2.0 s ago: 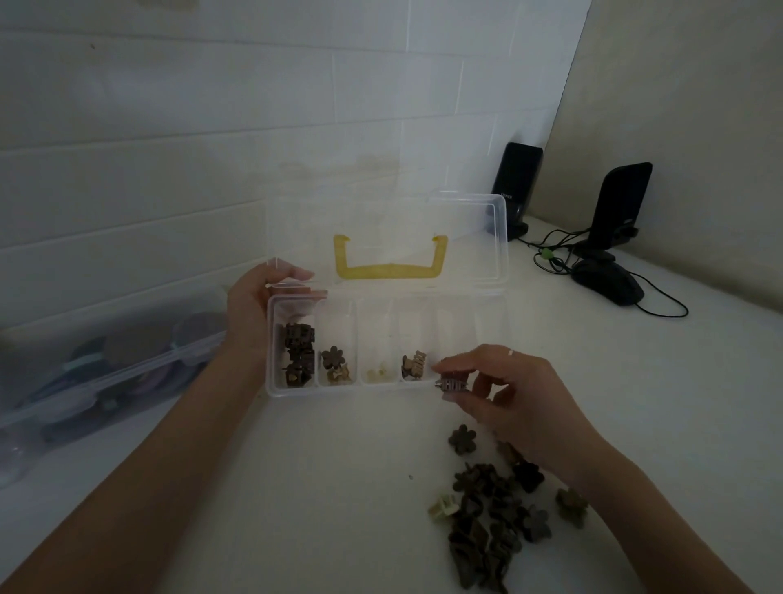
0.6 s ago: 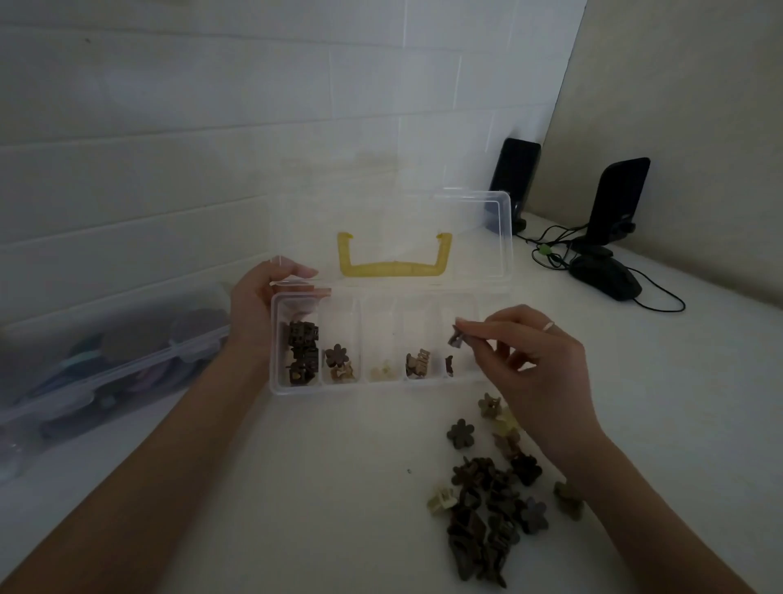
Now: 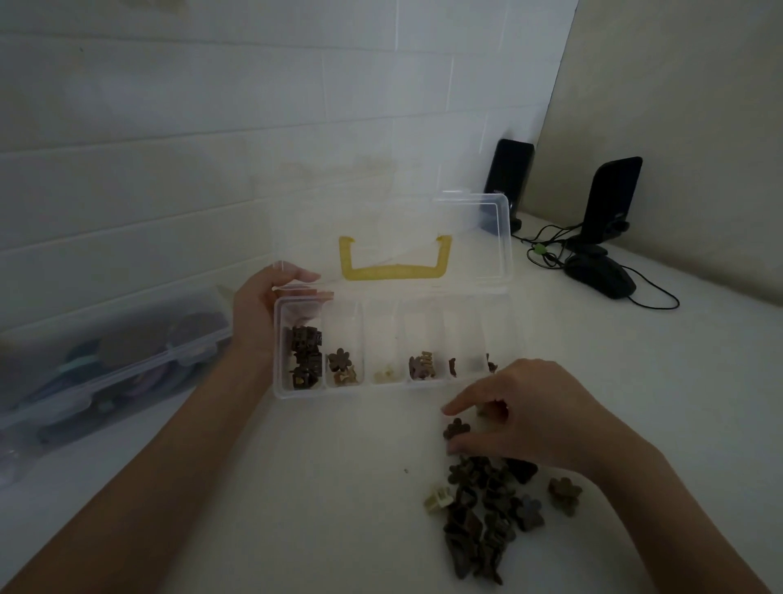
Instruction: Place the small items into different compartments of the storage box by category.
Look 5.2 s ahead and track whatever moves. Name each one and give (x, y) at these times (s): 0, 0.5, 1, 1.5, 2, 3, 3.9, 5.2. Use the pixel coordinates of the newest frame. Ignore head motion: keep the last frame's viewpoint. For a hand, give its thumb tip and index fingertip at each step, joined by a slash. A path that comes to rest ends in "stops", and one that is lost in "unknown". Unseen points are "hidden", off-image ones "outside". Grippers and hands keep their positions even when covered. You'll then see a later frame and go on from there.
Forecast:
clear compartment box with yellow handle: (393, 300) (395, 301) (397, 300) (391, 301) (397, 306) (409, 278) (417, 290) (410, 293)
small brown claw clip: (491, 364) hidden hidden hidden hidden hidden (501, 349) (500, 348)
gray-brown flower clip: (456, 431) (443, 403) (343, 345) (347, 349) (349, 353) (355, 323) hidden hidden
gray-brown flower clip: hidden hidden hidden hidden hidden (401, 307) (359, 324) (357, 324)
pile of brown hair clips: (487, 508) (487, 508) (487, 508) (487, 508) (487, 508) (487, 508) (487, 508) (459, 431)
left hand: (299, 276)/(311, 281) (302, 275)/(313, 283) (305, 271)/(321, 286) (317, 282)/(326, 292) (322, 282)/(325, 296) (302, 250)/(331, 255) (305, 255)/(329, 279) (301, 253)/(324, 279)
right hand: (444, 442)/(436, 406) (433, 414)/(438, 406) (361, 339)/(359, 326) (441, 462)/(427, 424) (426, 446)/(435, 448) (407, 302)/(403, 290) (404, 468)/(402, 414) (503, 390)/(494, 376)

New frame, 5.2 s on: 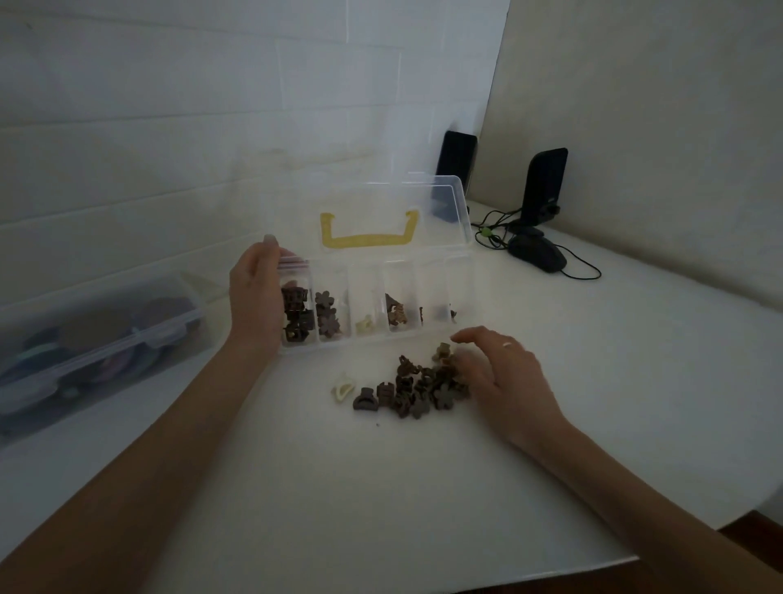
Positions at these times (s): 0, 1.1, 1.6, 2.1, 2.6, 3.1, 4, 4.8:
clear compartment box with yellow handle: (372, 269) (374, 267) (375, 265) (377, 262) (376, 263) (372, 261) (373, 261) (357, 258)
olive flower clip: (443, 354) (386, 336) (372, 315) (328, 293) (328, 285) (328, 294) (326, 293) (310, 292)
brown rabbit-shaped clip: (407, 365) (407, 365) (407, 365) (407, 365) (407, 365) (407, 365) (365, 308) (397, 273)
pile of brown hair clips: (422, 388) (396, 394) stops
left hand: (266, 235)/(291, 258) (268, 238)/(294, 260) (268, 236)/(294, 259) (268, 235)/(295, 259) (268, 235)/(293, 258) (265, 236)/(291, 257) (265, 236)/(288, 258) (248, 230)/(273, 253)
right hand: (458, 347)/(450, 338) (389, 353)/(383, 324) (380, 328)/(377, 318) (332, 292)/(327, 279) (334, 310)/(321, 288) (359, 357)/(350, 349) (372, 311)/(367, 303) (404, 275)/(404, 271)

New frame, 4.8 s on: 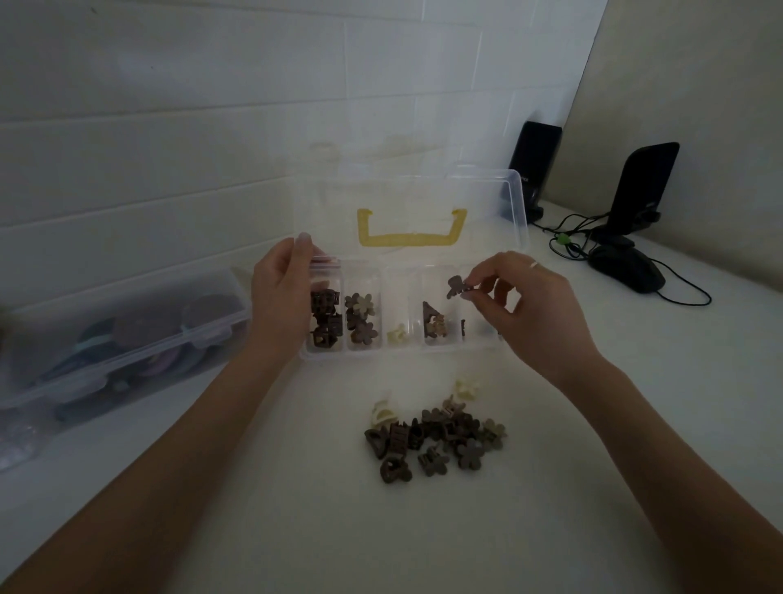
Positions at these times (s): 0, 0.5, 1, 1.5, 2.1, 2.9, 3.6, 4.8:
small brown claw clip: hidden hidden (500, 328) (500, 331) hidden hidden (505, 347) hidden
brown rabbit-shaped clip: (458, 287) (443, 300) (429, 314) (427, 315) hidden hidden (429, 327) hidden
cream claw clip: (384, 413) (384, 413) (381, 410) (389, 383) (399, 327) (396, 342) (395, 341) hidden
dark gray-brown claw clip: (377, 440) (377, 440) (377, 440) (377, 440) (377, 440) (377, 440) (377, 442) (395, 306)
right hand: (467, 291)/(467, 287) (411, 341)/(400, 336) (373, 409)/(368, 397) (379, 388)/(376, 377) (394, 328)/(404, 326) (432, 335)/(409, 327) (369, 435)/(374, 426) (392, 332)/(395, 318)

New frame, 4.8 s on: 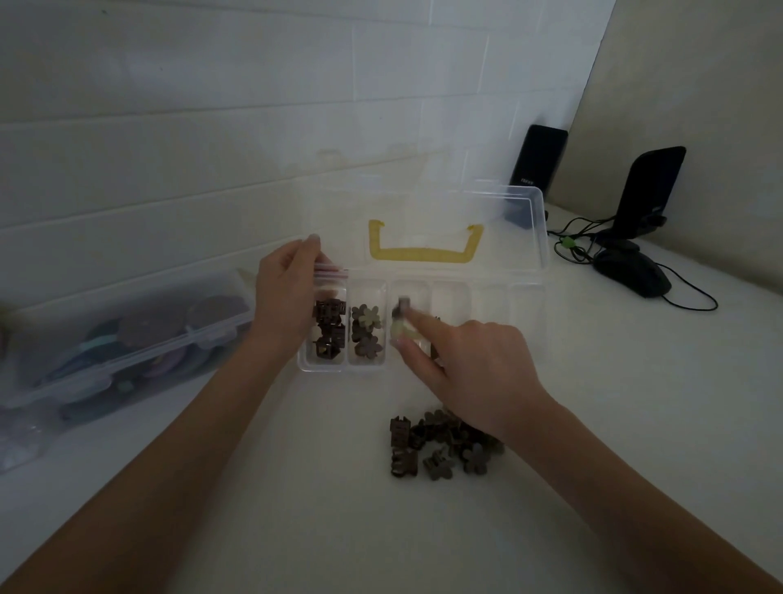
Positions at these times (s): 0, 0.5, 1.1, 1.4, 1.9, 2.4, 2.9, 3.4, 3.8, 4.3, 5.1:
dark gray-brown claw clip: (401, 309) (404, 324) stops
brown rectangular claw clip: (400, 431) (400, 431) (395, 428) (395, 422) (387, 394) (428, 329) (327, 335) (324, 345) stops
round brown claw clip: (404, 462) (404, 462) (404, 462) (404, 462) (404, 462) (404, 462) (404, 462) (404, 462) (389, 432) (489, 300) (522, 289)
left hand: (311, 231)/(328, 263) (312, 232)/(329, 261) (315, 234)/(332, 264) (313, 233)/(332, 262) (313, 234)/(332, 261) (314, 234)/(331, 261) (318, 248)/(329, 267) (320, 245)/(333, 264) (317, 247)/(332, 266) (318, 247)/(332, 265) (309, 243)/(327, 263)
right hand: (398, 334)/(401, 320) (413, 330)/(421, 355) (395, 413)/(364, 389) (394, 436)/(379, 412) (395, 400)/(382, 360) (431, 339)/(435, 314) (339, 333)/(333, 323) (388, 474)/(361, 416) (386, 442)/(380, 420) (492, 316)/(481, 285) (528, 288)/(516, 278)

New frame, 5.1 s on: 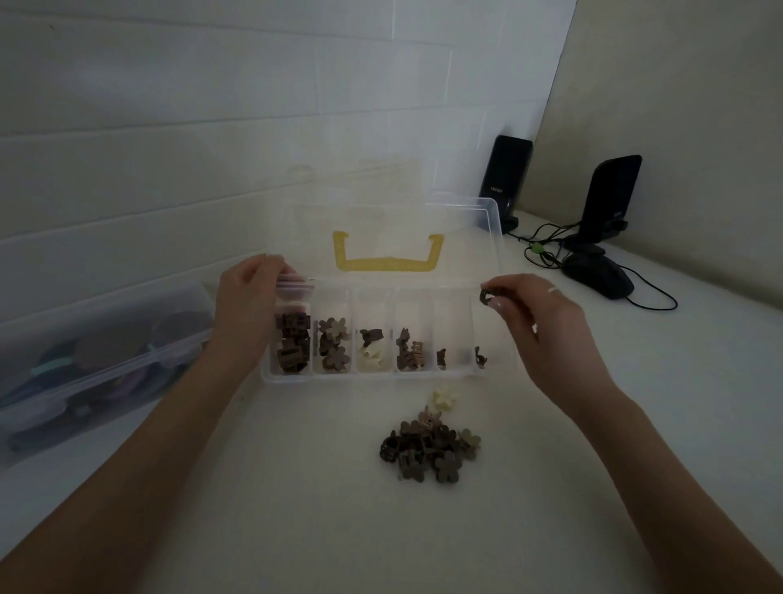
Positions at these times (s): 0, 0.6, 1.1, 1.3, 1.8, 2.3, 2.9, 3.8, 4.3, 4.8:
round brown claw clip: (487, 296) (477, 307) (474, 309) (473, 311) (462, 316) (476, 300) (497, 314) hidden hidden hidden
right hand: (494, 294)/(483, 285) (486, 303)/(473, 303) (475, 309)/(465, 299) (476, 316)/(466, 302) (462, 317)/(462, 309) (483, 298)/(474, 283) (486, 315)/(484, 305) (402, 363)/(386, 353) (345, 345)/(307, 320) (360, 340)/(320, 312)

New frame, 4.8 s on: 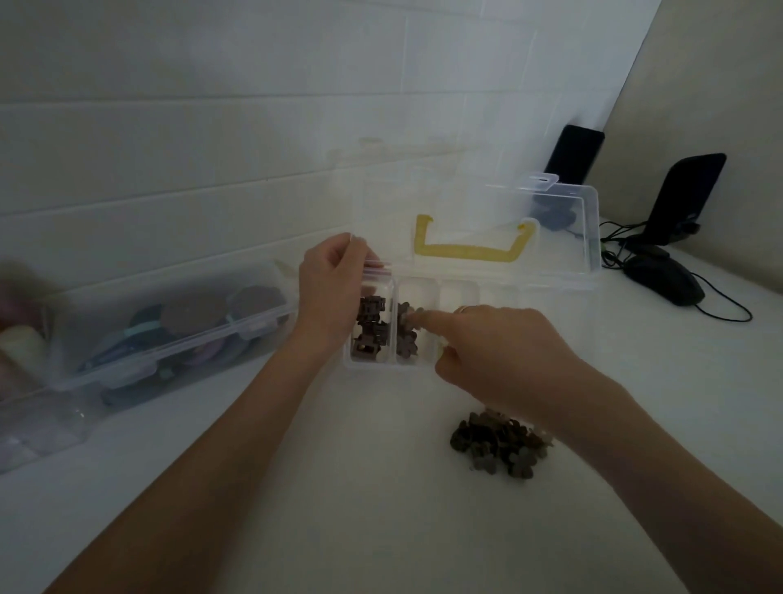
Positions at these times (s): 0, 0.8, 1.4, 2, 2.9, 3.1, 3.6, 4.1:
small brown claw clip: hidden (555, 357) (550, 355) (551, 355) (531, 350) (517, 354) (513, 347) hidden
round brown claw clip: hidden hidden hidden hidden (572, 362) (616, 323) (552, 348) hidden
cream flower clip: (510, 395) (510, 395) (510, 395) (510, 395) (510, 395) (510, 395) (505, 395) (502, 355)
left hand: (358, 242)/(375, 264) (354, 241)/(373, 260) (354, 240)/(387, 262) (361, 240)/(405, 264) (361, 238)/(384, 259) (359, 239)/(388, 261) (353, 237)/(373, 257) (357, 236)/(375, 258)
right hand: (436, 327)/(395, 296) (563, 326)/(566, 330) (572, 367)/(538, 328) (570, 340)/(552, 324) (522, 346)/(524, 326) (578, 313)/(614, 298) (517, 394)/(502, 378) (505, 374)/(493, 343)

